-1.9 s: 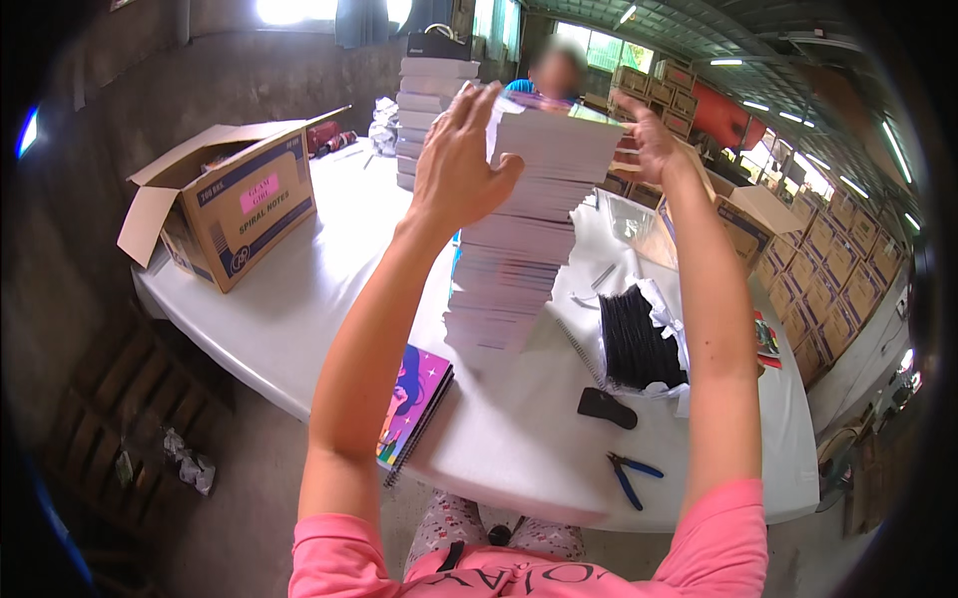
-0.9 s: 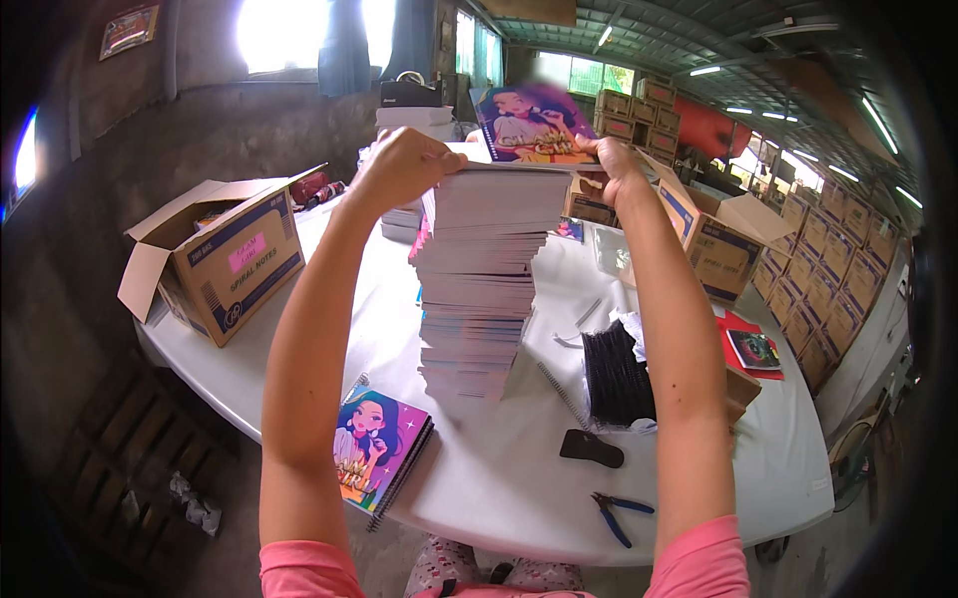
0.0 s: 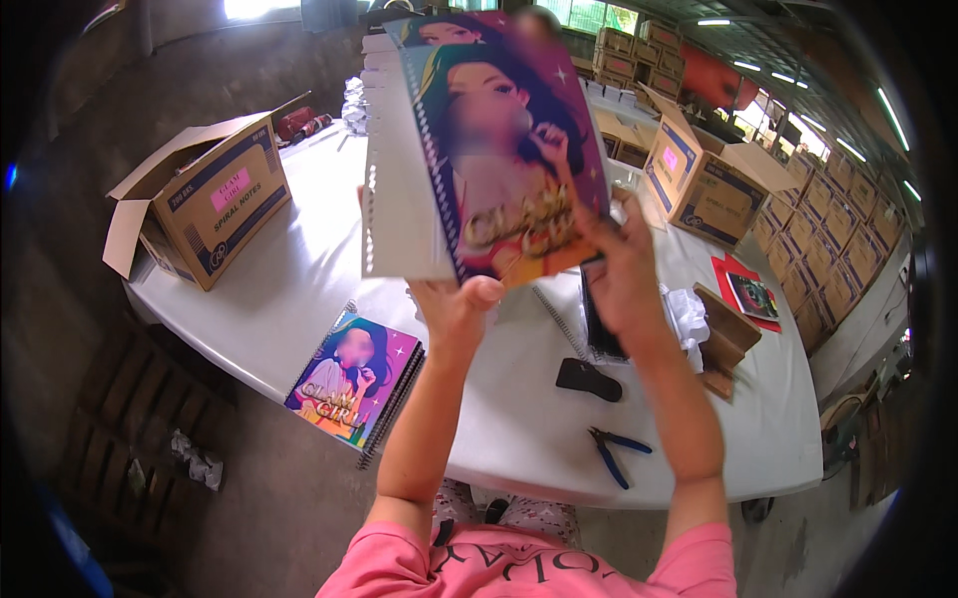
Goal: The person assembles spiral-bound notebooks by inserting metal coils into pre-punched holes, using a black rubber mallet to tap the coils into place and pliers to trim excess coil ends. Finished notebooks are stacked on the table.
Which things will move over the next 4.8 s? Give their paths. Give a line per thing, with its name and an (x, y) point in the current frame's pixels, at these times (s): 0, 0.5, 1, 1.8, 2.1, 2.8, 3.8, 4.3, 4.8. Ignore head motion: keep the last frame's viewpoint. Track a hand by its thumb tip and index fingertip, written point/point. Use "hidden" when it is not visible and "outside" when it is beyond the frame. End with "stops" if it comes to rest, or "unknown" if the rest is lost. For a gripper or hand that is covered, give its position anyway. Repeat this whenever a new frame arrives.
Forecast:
Glam Girl notebook: (479, 157) (486, 401) (517, 420) (514, 444) (509, 453) (512, 423) stops
loose Glam Girl cover sheet: (509, 149) (487, 236) (539, 360) stops
black spiral coil: hidden hidden (559, 322) (559, 322) (559, 322) (569, 301) (612, 434) (613, 449) (603, 474)
left hand: (467, 240)/(432, 198) (442, 434)/(446, 410) (476, 417)/(453, 365) (494, 447)/(447, 401) (506, 438)/(442, 409) (549, 433)/(556, 419) (576, 446)/(558, 423) (576, 451)/(562, 423) (566, 458)/(548, 427)
right hand: (581, 206)/(589, 188) (569, 397)/(575, 352) (556, 437)/(592, 393) (536, 460)/(555, 426) (532, 465)/(546, 460) (561, 298)/(563, 280) (601, 444)/(610, 406) (605, 455)/(610, 411) (611, 389)/(607, 376)

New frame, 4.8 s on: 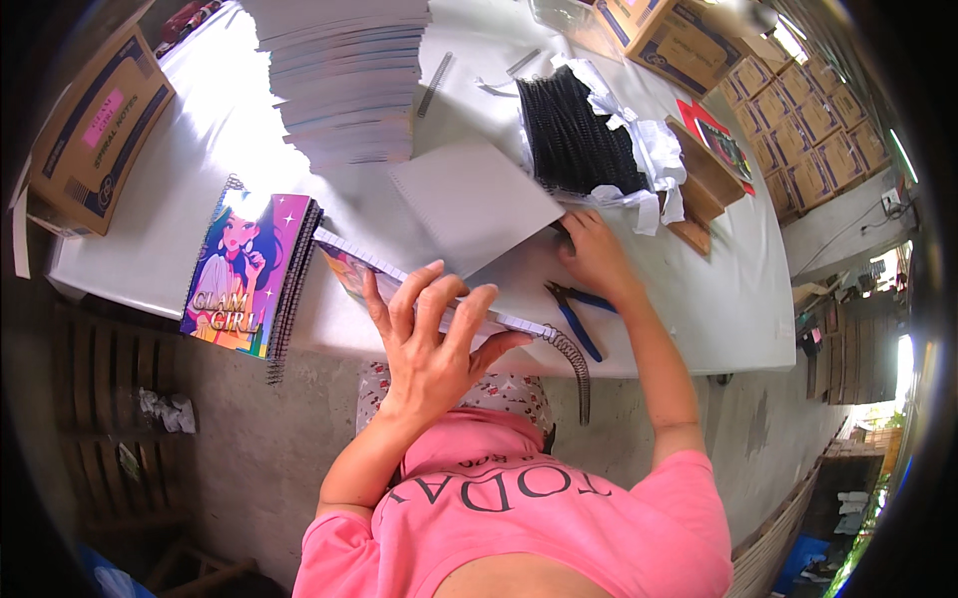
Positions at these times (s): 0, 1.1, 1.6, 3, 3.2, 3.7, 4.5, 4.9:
Glam Girl notebook: (427, 292) (399, 283) (414, 297) (464, 287) (452, 296) (440, 239) (437, 242) (323, 333)
black rubber pad: (561, 232) (593, 342) (507, 279) (413, 215) (641, 222) (643, 270) stops
blue-handled pliers: (576, 312) (576, 312) (576, 312) (576, 312) (576, 312) (570, 316) (461, 356) (587, 320)
black spiral coil: (573, 363) (512, 327) (502, 316) (471, 270) (464, 286) (450, 235) (446, 240) (302, 313)
left hand: (518, 333)/(487, 294) (524, 327)/(477, 284) (458, 300)/(390, 259) (441, 263)/(358, 212) (377, 237)/(372, 252) (431, 288)/(406, 258) (406, 284)/(390, 269) (284, 327)/(249, 280)
right hand: (566, 233)/(561, 217) (551, 318)/(539, 296) (497, 263)/(479, 246) (444, 225)/(424, 209) (644, 251)/(639, 219) (565, 328)/(579, 294) (494, 371)/(463, 331) (557, 321)/(608, 263)

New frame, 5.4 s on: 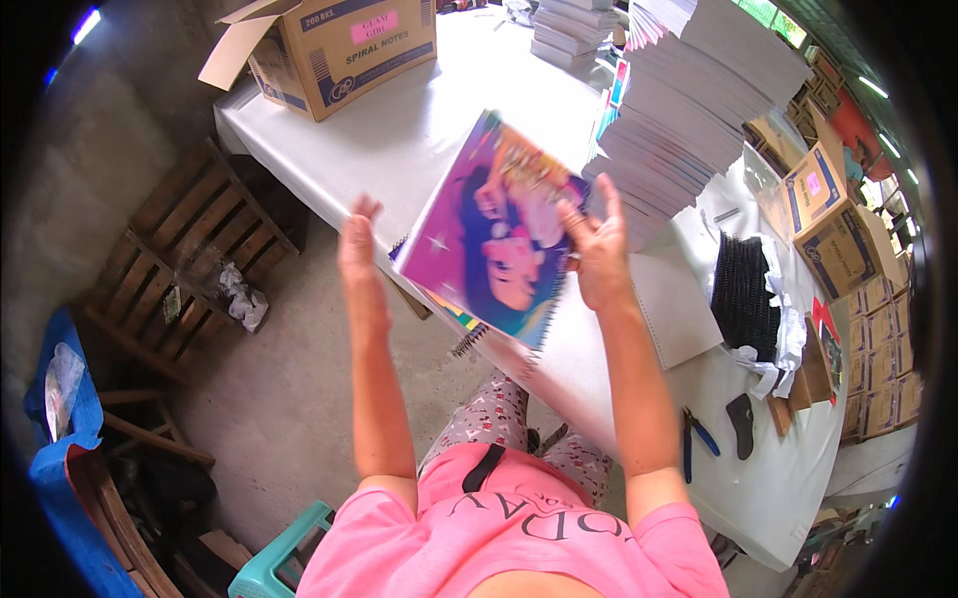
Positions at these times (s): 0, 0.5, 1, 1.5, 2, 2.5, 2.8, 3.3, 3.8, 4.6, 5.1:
Glam Girl notebook: (494, 232) (480, 254) (520, 249) stops
loose Glam Girl cover sheet: (671, 306) (671, 306) (671, 301) (780, 315) hidden (742, 25) (756, 21) (743, 16) outside hidden hidden
Glam Girl notebook: hidden hidden hidden (738, 14) (738, 14) (738, 14) (738, 14) (766, 14) (764, 2) (657, 353) (614, 379)
black spiral coil: (557, 292) (513, 293) (528, 289) (528, 289) hidden hidden hidden hidden hidden hidden hidden
left hand: (356, 221)/(355, 198) (387, 231)/(406, 235) (385, 206)/(377, 207) (723, 332)/(751, 291) outside outside/(701, 2) outside (740, 40)/outside (744, 13)/outside (606, 345)/(607, 333) (595, 357)/(589, 311)
right hand: (566, 214)/(600, 186) (530, 245)/(560, 222) (634, 329)/(647, 272) (781, 323)/(815, 301) unknown

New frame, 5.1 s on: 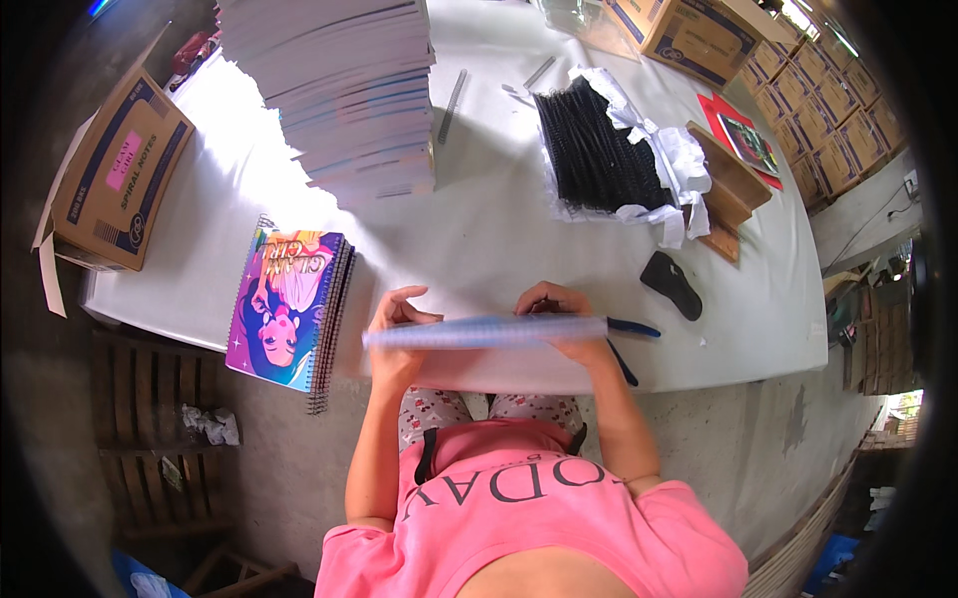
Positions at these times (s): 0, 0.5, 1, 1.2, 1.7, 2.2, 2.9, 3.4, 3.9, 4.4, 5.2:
Glam Girl notebook: (486, 333) (454, 317) (461, 311) (458, 303) (463, 302) (461, 301) (460, 298) (464, 298) (438, 283) (482, 310) (482, 309)
black rubber pad: (672, 284) (672, 284) (672, 284) (672, 284) (672, 284) (672, 284) (660, 279) (641, 325) (575, 299) (535, 237) (499, 278)
black spiral coil: hidden hidden (516, 138) (534, 163) (614, 298) (606, 326) (622, 349) (614, 358) (608, 336) (568, 301) (527, 302)
left hand: (446, 330)/(416, 287) (520, 332)/(524, 319) (524, 328)/(551, 303) (540, 324)/(540, 293) (572, 318)/(529, 295) (576, 327)/(529, 299) (541, 324)/(505, 285) (542, 332)/(492, 302) (552, 329)/(502, 288) (501, 308)/(439, 276) (477, 283)/(394, 240)
right hand: (524, 335)/(524, 309) (544, 229)/(518, 214) (484, 105)/(493, 90) (571, 113)/(555, 107) (608, 304)/(601, 283) (606, 327)/(593, 315) (658, 289)/(655, 258) (642, 304)/(615, 294) (593, 308)/(576, 303) (549, 270)/(529, 256) (517, 257)/(489, 248)

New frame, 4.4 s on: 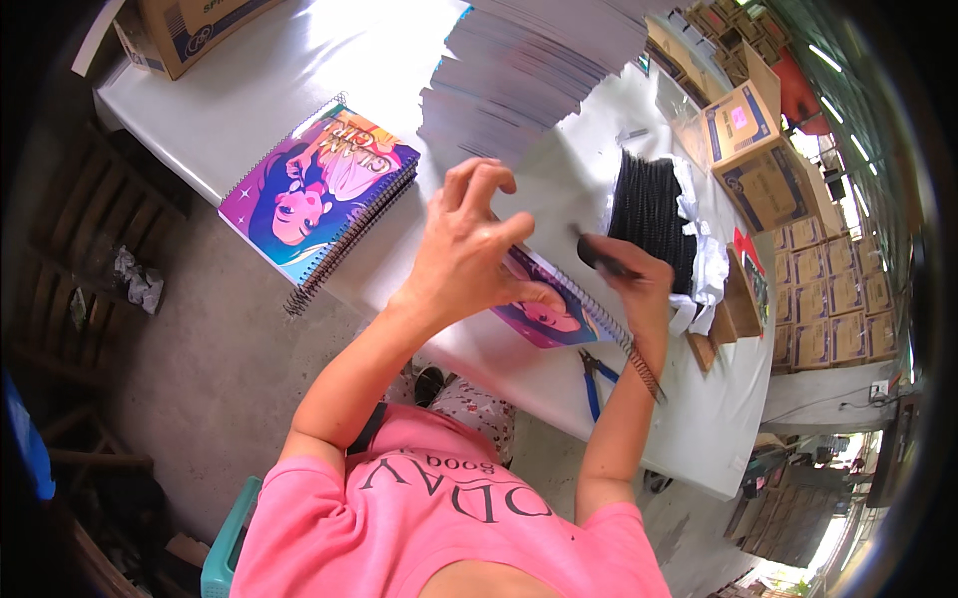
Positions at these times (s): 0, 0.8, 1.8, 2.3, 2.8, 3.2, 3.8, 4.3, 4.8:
Glam Girl notebook: (536, 292) (535, 291) (549, 228) (562, 251) (547, 257) (487, 282) (315, 187) (315, 178) (318, 185)
black rubber pad: (602, 257) (568, 272) (543, 233) stops
blue-handled pliers: (596, 377) (596, 377) (592, 390) (560, 351) (522, 363) (592, 373) stops
black spiral coil: (606, 323) (577, 304) (559, 214) (581, 246) (563, 251) (491, 231) (284, 143) (291, 134) (286, 142)
left hand: (545, 300)/(513, 241) (533, 267)/(487, 186) (507, 233)/(496, 203) (507, 277)/(524, 244) (483, 268)/(461, 227) (322, 258)/(300, 214) (229, 199)/(231, 189) (220, 191)/(238, 180) (235, 174)/(207, 150)
right hand: (594, 290)/(590, 270) (585, 264)/(580, 241) (577, 391)/(605, 366) (519, 363)/(552, 318) (511, 380)/(518, 331) (582, 342)/(615, 287) (389, 140)/(396, 126) (399, 139)/(401, 131) outside

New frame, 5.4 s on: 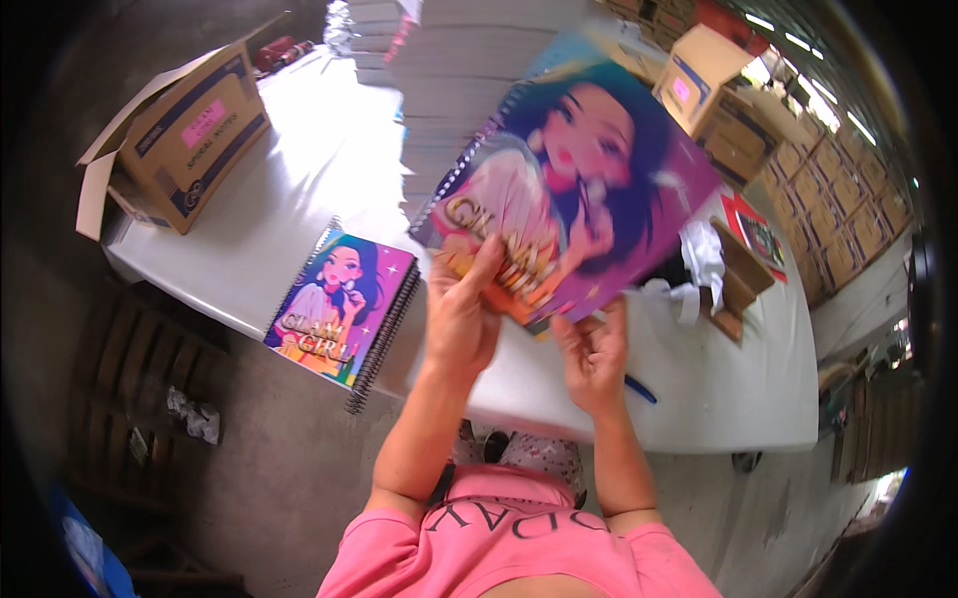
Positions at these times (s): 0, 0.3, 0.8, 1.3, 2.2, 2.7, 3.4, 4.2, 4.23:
Glam Girl notebook: (566, 187) (534, 384) (526, 377) (525, 347) (516, 342) (520, 348) (519, 351) (520, 344) (522, 341)
black spiral coil: hidden hidden hidden (605, 206) (649, 237) (636, 353) (644, 363) (640, 372) (641, 374)
left hand: (484, 259)/(487, 239) (477, 379)/(479, 374) (492, 357)/(460, 325) (567, 369)/(567, 363) (569, 363)/(582, 341) (599, 367)/(574, 336) (605, 372)/(582, 341) (611, 377)/(589, 332) (612, 382)/(588, 334)
right hand: (578, 314)/(603, 288) (609, 393)/(642, 316) (553, 396)/(561, 381) (597, 222)/(608, 198) (648, 244)/(635, 203) (634, 360)/(632, 341) (639, 366)/(634, 349) (631, 371)/(626, 350) (630, 371)/(627, 348)

